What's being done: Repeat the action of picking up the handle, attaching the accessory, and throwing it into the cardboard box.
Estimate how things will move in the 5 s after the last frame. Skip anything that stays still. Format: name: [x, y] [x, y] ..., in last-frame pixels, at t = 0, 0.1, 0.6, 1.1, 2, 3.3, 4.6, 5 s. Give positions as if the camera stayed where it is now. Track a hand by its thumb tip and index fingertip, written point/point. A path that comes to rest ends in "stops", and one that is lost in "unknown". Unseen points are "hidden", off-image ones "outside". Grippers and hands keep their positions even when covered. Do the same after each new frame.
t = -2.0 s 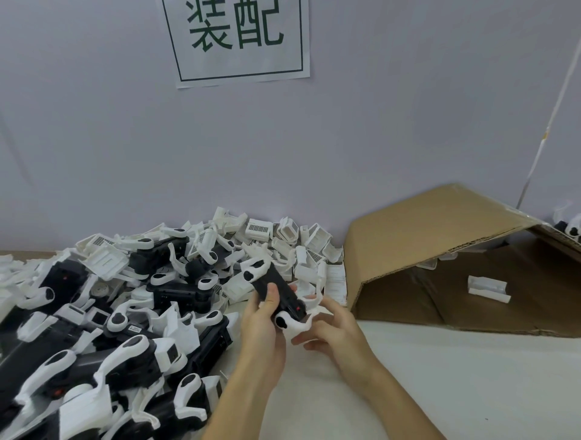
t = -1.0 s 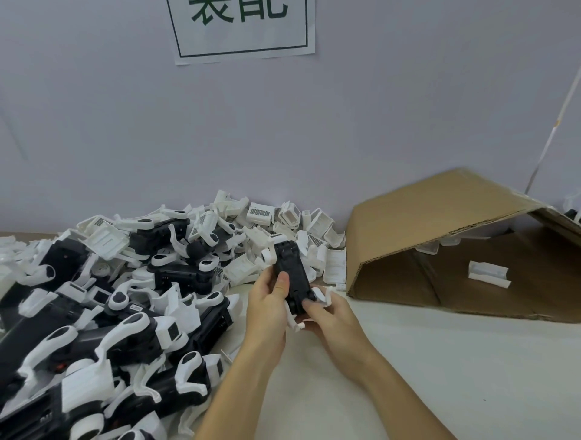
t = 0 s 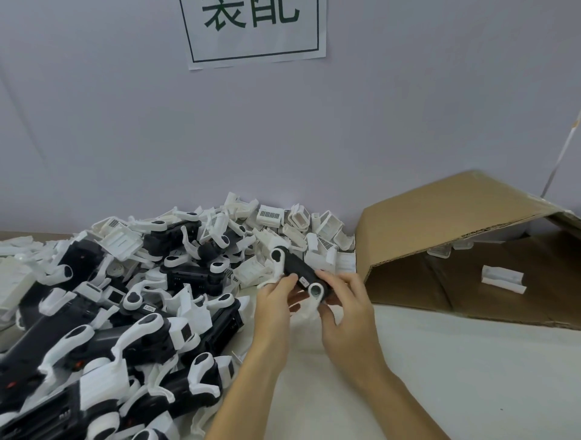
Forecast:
black handle body with white arms: [300, 272] [290, 270] [256, 265] [272, 270] [303, 281] [316, 291] [323, 291] [323, 291]
white cover with grille: hidden hidden hidden [335, 296] [337, 270] [323, 291] [322, 295] [322, 296]
left hand: [294, 274]/[304, 278] [296, 266]/[303, 276] [257, 258]/[264, 263] [271, 263]/[281, 272] [309, 279]/[322, 286] [317, 284]/[325, 281] [312, 274]/[326, 281] [312, 273]/[323, 282]
right hand: [322, 302]/[316, 269] [309, 303]/[308, 269] [266, 358]/[257, 336] [352, 289]/[344, 279] [334, 286]/[338, 261] [328, 290]/[311, 279] [329, 281]/[315, 275] [330, 274]/[313, 277]

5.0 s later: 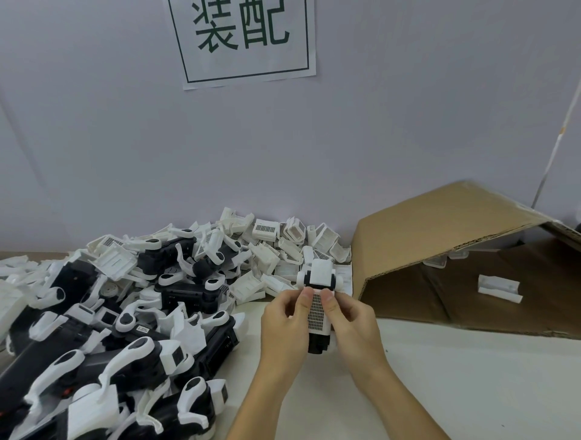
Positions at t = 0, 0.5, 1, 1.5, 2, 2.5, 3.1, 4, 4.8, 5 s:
black handle body with white arms: [318, 307] [314, 302] [316, 293] [317, 291] [315, 297] [317, 303] [319, 300] [313, 283] [321, 287] [322, 287]
white cover with grille: [317, 312] [314, 301] [317, 292] [318, 288] [315, 298] [317, 306] [318, 302] [313, 277] [325, 279] [326, 277]
left hand: [306, 288]/[318, 297] [305, 290]/[318, 291] [316, 299]/[326, 290] [314, 299]/[325, 291] [304, 300]/[317, 291] [307, 295]/[313, 296] [320, 300]/[326, 293] [306, 288]/[316, 292] [284, 279]/[283, 280] [288, 278]/[287, 265]
right hand: [324, 290]/[308, 293] [318, 294]/[305, 293] [327, 286]/[310, 291] [322, 293]/[310, 290] [319, 302]/[310, 291] [321, 296]/[311, 296] [332, 287]/[315, 287] [302, 314]/[326, 280] [347, 278]/[340, 288] [349, 277]/[333, 288]

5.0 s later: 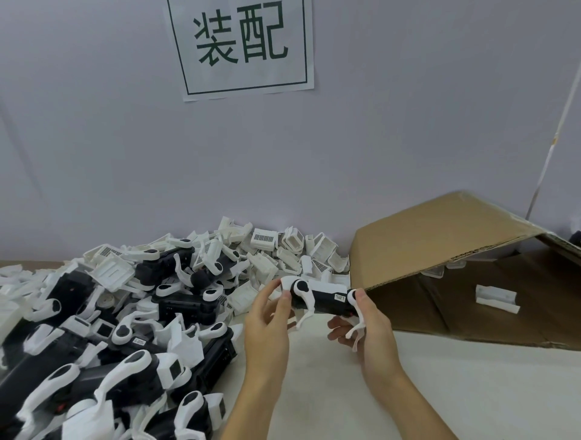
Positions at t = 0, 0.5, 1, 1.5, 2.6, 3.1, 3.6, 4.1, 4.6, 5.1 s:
black handle body with white arms: [320, 298] [311, 295] [290, 303] [316, 280] hidden hidden hidden [577, 234] stops
white cover with grille: [325, 288] [308, 289] [292, 301] hidden hidden hidden hidden hidden hidden hidden
black handle body with white arms: [212, 360] [212, 360] [212, 360] [212, 360] [212, 360] [212, 360] [258, 308] [320, 323] [317, 315] [318, 299]
left hand: [287, 289]/[286, 276] [278, 284]/[280, 284] [282, 285]/[257, 283] [237, 303]/[235, 286] [275, 330]/[287, 323] unknown
right hand: [348, 287]/[332, 299] [314, 320]/[330, 287] [293, 334]/[309, 287] [322, 278]/[308, 288] [316, 339]/[296, 336] [240, 338]/[232, 306] [282, 289]/[256, 265] [350, 323]/[343, 289] [342, 312]/[340, 278] [306, 339]/[326, 297]

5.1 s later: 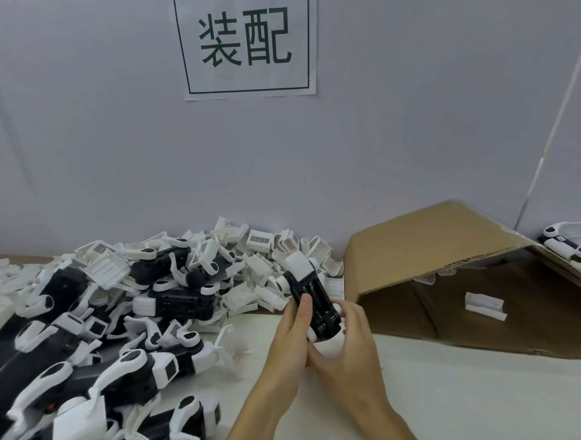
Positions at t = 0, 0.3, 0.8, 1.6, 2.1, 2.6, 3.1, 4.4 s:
black handle body with white arms: [314, 302] [298, 306] [324, 316] [322, 308] [284, 315] [285, 312] [287, 306] [301, 308]
left hand: [306, 294]/[320, 288] [294, 295]/[308, 301] [316, 329]/[324, 322] [312, 325]/[315, 311] [289, 293]/[294, 300] [284, 297]/[298, 303] [267, 299]/[290, 298] [283, 304]/[294, 292]
right hand: [301, 341]/[321, 300] [294, 347]/[312, 314] [314, 327]/[341, 287] [316, 322]/[341, 288] [339, 315]/[330, 302] [337, 321]/[320, 312] [311, 341]/[298, 324] [315, 337]/[303, 327]

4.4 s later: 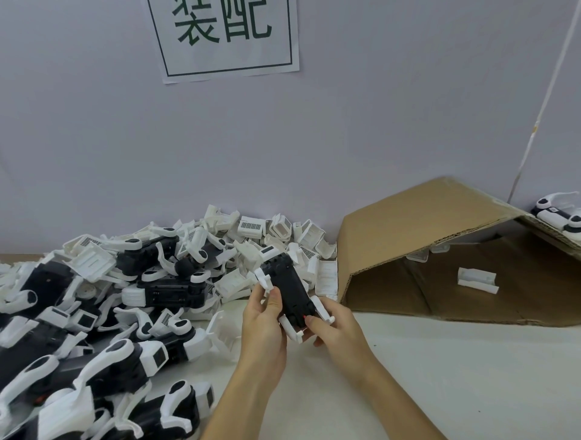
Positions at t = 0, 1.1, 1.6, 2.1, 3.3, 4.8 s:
black handle body with white arms: [290, 290] [293, 289] [293, 288] [290, 289] [274, 285] [253, 278]
left hand: [274, 287]/[285, 276] [278, 286]/[288, 277] [280, 285]/[292, 279] [275, 284]/[289, 279] [278, 279]/[290, 284] [258, 277]/[261, 274]
right hand: [306, 318]/[294, 309] [306, 324]/[295, 303] [308, 325]/[297, 310] [299, 314]/[297, 305] [293, 322]/[290, 299] [303, 322]/[316, 290]

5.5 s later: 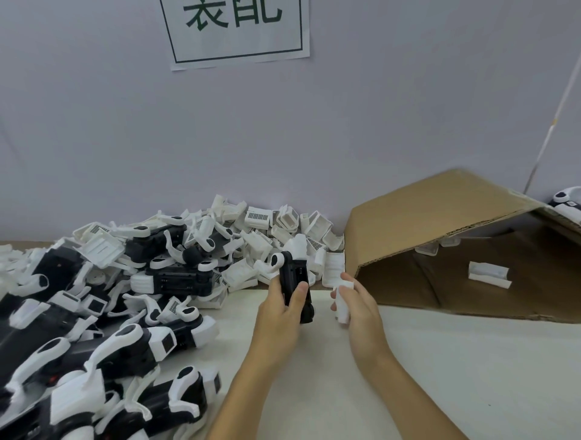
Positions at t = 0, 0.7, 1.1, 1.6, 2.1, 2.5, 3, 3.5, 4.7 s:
black handle body with white arms: [296, 281] [317, 290] [311, 289] [315, 292] [316, 294] [314, 295] [312, 296] [315, 298] [308, 286]
white cover with grille: [343, 300] [327, 291] [315, 290] [317, 297] [318, 298] [316, 302] [313, 299] [315, 302] [309, 286]
left hand: [303, 281]/[304, 280] [311, 294]/[323, 271] [321, 284]/[319, 273] [308, 281]/[323, 278] [308, 278]/[322, 275] [309, 280]/[322, 281] [300, 277]/[318, 284] [304, 279]/[320, 286] [313, 302]/[316, 277]
right hand: [333, 282]/[333, 269] [320, 282]/[327, 267] [322, 288]/[322, 262] [327, 284]/[307, 281] [328, 283]/[310, 282] [326, 281]/[307, 284] [324, 282]/[303, 287] [322, 283]/[304, 286] [320, 287]/[310, 277]

